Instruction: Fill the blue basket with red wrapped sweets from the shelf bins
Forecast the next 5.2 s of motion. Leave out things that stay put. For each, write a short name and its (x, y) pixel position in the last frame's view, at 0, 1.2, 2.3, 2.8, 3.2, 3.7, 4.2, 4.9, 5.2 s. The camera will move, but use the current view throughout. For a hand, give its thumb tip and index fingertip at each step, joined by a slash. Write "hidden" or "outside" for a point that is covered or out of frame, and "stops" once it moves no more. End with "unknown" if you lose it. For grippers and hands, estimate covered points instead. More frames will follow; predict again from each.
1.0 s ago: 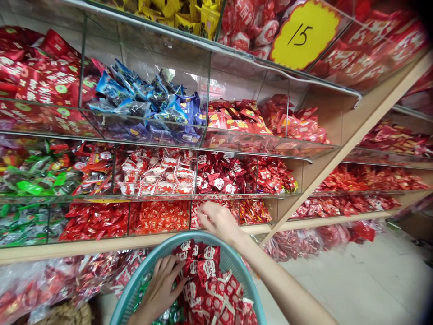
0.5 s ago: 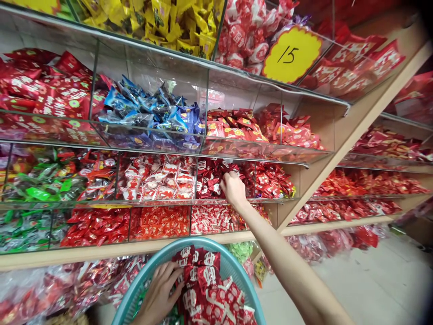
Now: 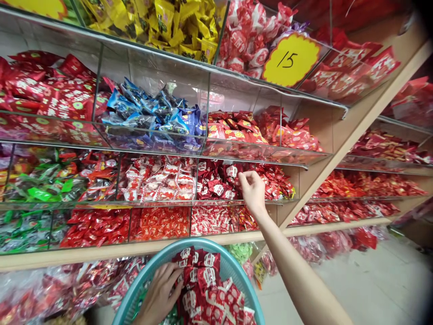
dark red wrapped sweet with white label: (232, 172) (207, 275) (208, 277) (208, 277) hidden hidden hidden hidden hidden
dark red wrapped sweet with white label: hidden hidden (227, 188) (221, 225) (189, 273) (193, 286) (199, 298) (200, 289) (194, 295)
left hand: (182, 282)/(185, 272) (180, 281)/(185, 272) (178, 280)/(183, 272) (177, 275)/(182, 267) (194, 277)/(194, 289) (189, 280)/(187, 284) (195, 293)/(191, 294) (189, 304)/(187, 312) (192, 317)/outside
right hand: (241, 174)/(241, 179) (214, 257)/(218, 259) (228, 186)/(227, 188) (228, 215)/(226, 216) (193, 270)/(191, 275) (205, 278)/(204, 287) (210, 287)/(210, 299) (209, 278)/(213, 291) (200, 281)/(206, 296)

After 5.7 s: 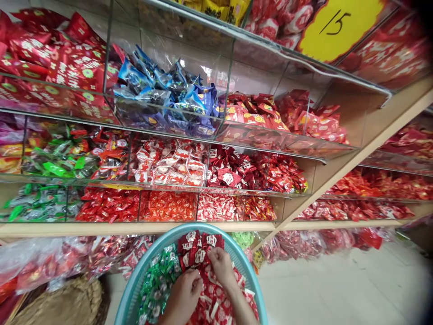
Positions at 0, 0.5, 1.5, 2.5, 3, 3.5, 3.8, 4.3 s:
dark red wrapped sweet with white label: (201, 257) (211, 258) (214, 258) (214, 258) (214, 258) (214, 258) (214, 258) hidden
dark red wrapped sweet with white label: hidden hidden (242, 172) (240, 176) (240, 178) (246, 180) (229, 219) (202, 256)
left hand: (200, 278)/(202, 289) (201, 271)/(204, 276) (205, 278)/(210, 281) (204, 278)/(209, 281) (204, 279)/(209, 280) (205, 278)/(210, 281) (201, 265)/(209, 269) unknown
right hand: (208, 247)/(210, 257) (216, 240)/(216, 248) (241, 180)/(241, 176) (238, 181)/(239, 179) (240, 180)/(242, 182) (255, 178)/(254, 180) (240, 224)/(237, 222) (212, 279)/(206, 270)

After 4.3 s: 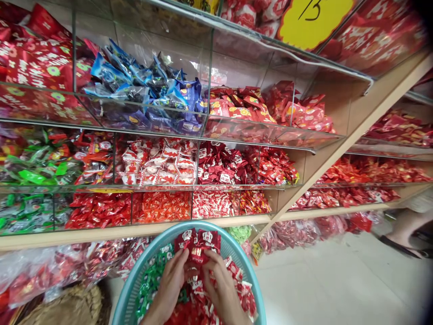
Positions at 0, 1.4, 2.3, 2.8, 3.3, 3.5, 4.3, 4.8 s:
dark red wrapped sweet with white label: (196, 255) (202, 247) (202, 252) stops
red wrapped sweet with white label: hidden hidden hidden hidden (232, 168) (233, 169) (223, 201) (205, 251)
right hand: (208, 276)/(201, 268) (220, 272)/(216, 271) (218, 277)/(214, 279) (235, 230)/(233, 232) (235, 171)/(231, 170) (235, 173)/(231, 170) (237, 209)/(230, 207) (221, 262)/(211, 256)

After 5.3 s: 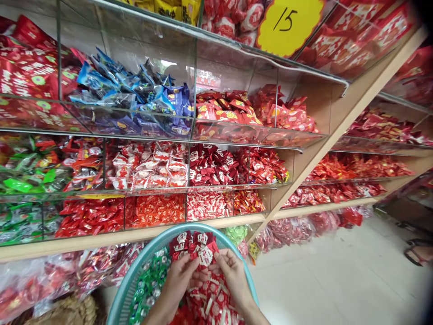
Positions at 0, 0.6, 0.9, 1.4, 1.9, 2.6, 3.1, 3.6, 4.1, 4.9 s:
red wrapped sweet with white label: (205, 255) (209, 263) (215, 241) (201, 238) hidden hidden hidden hidden hidden hidden
dark red wrapped sweet with white label: hidden hidden hidden hidden hidden (218, 172) (225, 170) (203, 230) (190, 248) (200, 272)
left hand: (204, 258)/(201, 263) (203, 270)/(202, 269) (165, 251)/(164, 242) (156, 253)/(156, 239) (156, 254)/(157, 242) (156, 253)/(157, 242) (155, 254)/(157, 243) (181, 234)/(192, 233) (186, 235)/(192, 232) (201, 278)/(198, 262)
right hand: (217, 253)/(216, 259) (212, 263)/(214, 269) (216, 242)/(214, 241) (197, 236)/(203, 237) (211, 212)/(212, 218) (216, 174)/(219, 174) (229, 166)/(229, 170) (214, 248)/(204, 237) (205, 270)/(193, 260) (212, 275)/(208, 271)

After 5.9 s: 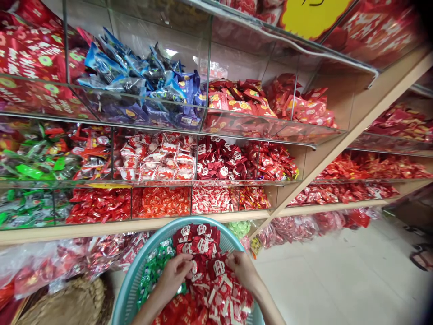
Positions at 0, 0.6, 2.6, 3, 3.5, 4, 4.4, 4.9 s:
dark red wrapped sweet with white label: hidden hidden (237, 161) (232, 205) (216, 262) (215, 264) (216, 263) (211, 266)
left hand: (194, 262)/(194, 261) (189, 255)/(190, 255) (162, 248)/(162, 237) stops
right hand: (228, 259)/(234, 266) (230, 251)/(227, 250) (239, 163)/(239, 166) (237, 201)/(236, 208) (225, 262)/(223, 269) (223, 264)/(222, 270) (223, 264)/(224, 269) (218, 241)/(219, 242)

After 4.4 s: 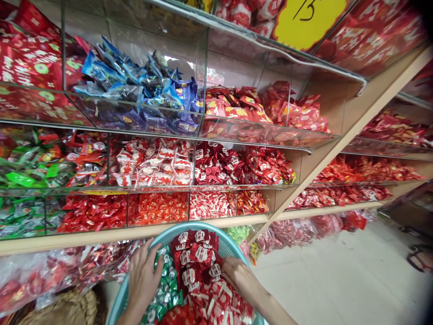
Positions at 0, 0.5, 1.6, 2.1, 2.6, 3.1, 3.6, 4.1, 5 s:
dark red wrapped sweet with white label: hidden hidden (217, 170) (220, 176) (215, 240) (220, 271) (216, 270) (213, 271) (208, 274)
right hand: (223, 272)/(223, 277) (217, 248)/(218, 249) (221, 169)/(220, 174) (235, 169)/(234, 171) (224, 230)/(225, 235) (223, 253)/(227, 258) (223, 257)/(224, 261) unknown

